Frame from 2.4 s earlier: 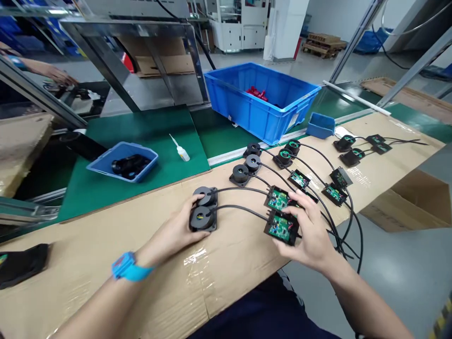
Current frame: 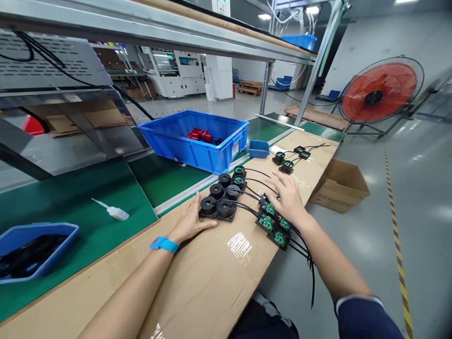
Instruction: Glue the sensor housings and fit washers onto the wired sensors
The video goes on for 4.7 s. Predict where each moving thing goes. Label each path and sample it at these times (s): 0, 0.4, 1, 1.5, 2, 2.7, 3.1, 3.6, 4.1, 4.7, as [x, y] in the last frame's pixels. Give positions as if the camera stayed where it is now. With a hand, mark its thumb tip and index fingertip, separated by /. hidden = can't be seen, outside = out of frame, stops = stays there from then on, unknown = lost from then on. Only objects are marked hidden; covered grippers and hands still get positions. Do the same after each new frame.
wired black sensor with circuit box: outside outside outside outside outside outside hidden outside outside [107, 309]
uncapped black wired sensor: [239, 183] [238, 182] [248, 172] hidden hidden hidden hidden [249, 169] stops
uncapped black wired sensor: [239, 172] [241, 172] hidden hidden hidden hidden hidden [255, 162] stops
left hand: [219, 221]/[201, 190] [221, 241]/[198, 206] [222, 243]/[200, 206] outside unknown
right hand: [268, 194]/[263, 181] [239, 187]/[233, 176] [229, 163]/[243, 154] outside unknown

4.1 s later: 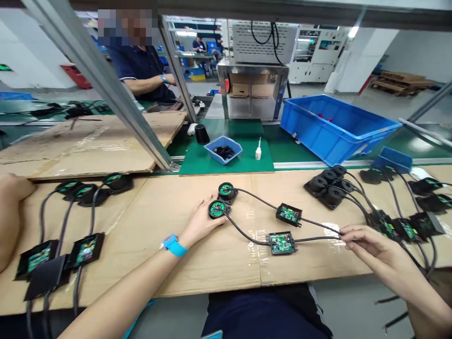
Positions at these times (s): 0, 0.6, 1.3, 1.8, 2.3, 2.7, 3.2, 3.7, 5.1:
wired black sensor with circuit box: [218, 209] [240, 215] [246, 222] [246, 222] [246, 222] [246, 222] [246, 222] [247, 221] [252, 235]
wired black sensor with circuit box: [227, 192] [245, 198] [251, 203] stops
white glue bottle: [258, 153] [258, 153] [258, 153] [258, 153] [258, 153] [258, 153] [260, 148] [291, 170] [295, 208]
left hand: [229, 216]/[222, 195] [250, 215]/[247, 183] [232, 160]/[228, 151] [233, 147]/[230, 141] [234, 203]/[232, 198] [230, 211]/[227, 193] [223, 196]/[225, 189] [250, 230]/[239, 208] [255, 233]/[260, 213]
right hand: [348, 241]/[342, 240] [304, 241]/[307, 217] [308, 243]/[308, 226] unknown

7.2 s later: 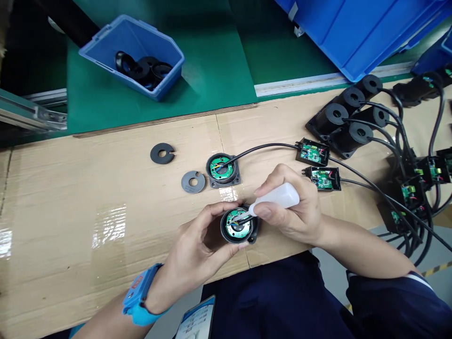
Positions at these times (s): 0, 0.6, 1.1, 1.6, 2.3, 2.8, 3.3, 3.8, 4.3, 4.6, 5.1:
wired black sensor with circuit box: [222, 169] [222, 169] [222, 169] [215, 181] [215, 191] [215, 191] [228, 187] [228, 187] [230, 183] stops
black slotted washer: [193, 182] [193, 182] [193, 182] [193, 182] [193, 182] [193, 182] [193, 182] [193, 182] [193, 182] [185, 179] [175, 168]
white glue bottle: [275, 200] [273, 199] [302, 166] [300, 143] [272, 166] [279, 167] [265, 163] [264, 162] [296, 118] [253, 75] [232, 68]
left hand: [245, 239]/[238, 207] [246, 242]/[238, 208] [229, 234]/[214, 188] [227, 187]/[213, 163] [223, 194]/[217, 170] [228, 197]/[219, 170] [235, 201]/[223, 169] [236, 201]/[225, 172] [219, 191]/[208, 158] [171, 181]/[171, 176] [184, 179]/[173, 158]
right hand: [250, 212]/[263, 204] [246, 212]/[261, 201] [296, 146]/[290, 168] [285, 131]/[285, 150] [240, 168]/[257, 168] [252, 170]/[262, 163] [237, 164]/[250, 163] [236, 164]/[250, 161] [292, 105]/[283, 113] [242, 88]/[252, 71] [226, 77]/[241, 40]

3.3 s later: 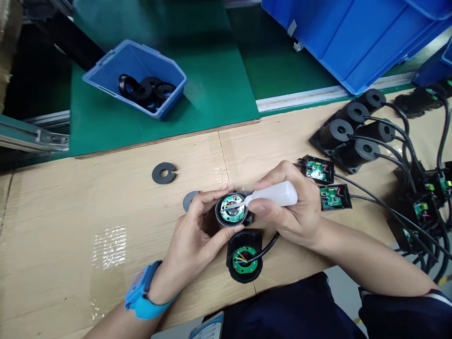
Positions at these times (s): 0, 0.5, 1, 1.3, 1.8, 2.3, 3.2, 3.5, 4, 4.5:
black slotted washer: [191, 201] [191, 201] [191, 201] [187, 202] [177, 191] [247, 240] [248, 265] [247, 262] [247, 259] [243, 261]
white glue bottle: [273, 196] [272, 193] [303, 144] [257, 98] [234, 88] stops
left hand: [241, 226]/[227, 193] [242, 225]/[229, 196] [224, 217]/[212, 183] [175, 210]/[174, 201] [187, 206]/[176, 183] [256, 278]/[244, 232] [256, 306]/[258, 262] [259, 299]/[256, 252] [245, 288]/[255, 250] [245, 288]/[251, 256]
right hand: [246, 206]/[258, 197] [245, 203]/[258, 195] [301, 135]/[289, 136] [246, 111]/[255, 93] [228, 97]/[243, 61] [274, 252]/[275, 241] [280, 265]/[283, 259] [281, 265]/[283, 258] [256, 297]/[254, 272] [258, 290]/[256, 273]

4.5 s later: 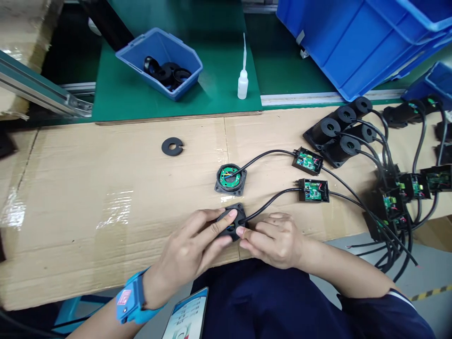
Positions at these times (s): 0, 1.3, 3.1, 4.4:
wired black sensor with circuit box: [230, 178] [217, 190] [215, 174] [217, 176]
black slotted washer: [172, 147] [172, 147] [168, 196] [220, 188]
left hand: [229, 242]/[238, 214] [218, 202]/[225, 184] [161, 208]/[158, 165] [220, 198]/[228, 177]
right hand: [240, 243]/[240, 233] [238, 237]/[242, 236] [239, 232]/[243, 234] [227, 197]/[230, 196]

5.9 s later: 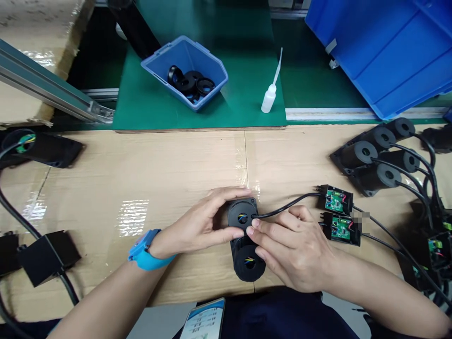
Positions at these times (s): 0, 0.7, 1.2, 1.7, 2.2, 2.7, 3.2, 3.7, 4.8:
wired black sensor with circuit box: [242, 216] [249, 207] [250, 210] [260, 221] [261, 226] [266, 224] [261, 222] [246, 216] [254, 222]
black slotted washer: [242, 216] [244, 211] [244, 211] [250, 218] [251, 221] [254, 220] [250, 217] [244, 215] [247, 218]
left hand: [243, 233]/[253, 194] [243, 228]/[250, 223] [247, 230]/[257, 221] [248, 243]/[258, 223] [258, 257]/[265, 223] [258, 260]/[266, 222] [259, 261]/[266, 220] [258, 260]/[263, 221] [251, 252]/[262, 221]
right hand: [259, 244]/[249, 230] [257, 247]/[251, 235] [292, 263]/[285, 254] [265, 306]/[255, 291] [264, 299]/[257, 290] [272, 276]/[271, 250] [265, 263]/[263, 230] [263, 263]/[268, 250] [262, 264]/[271, 247]

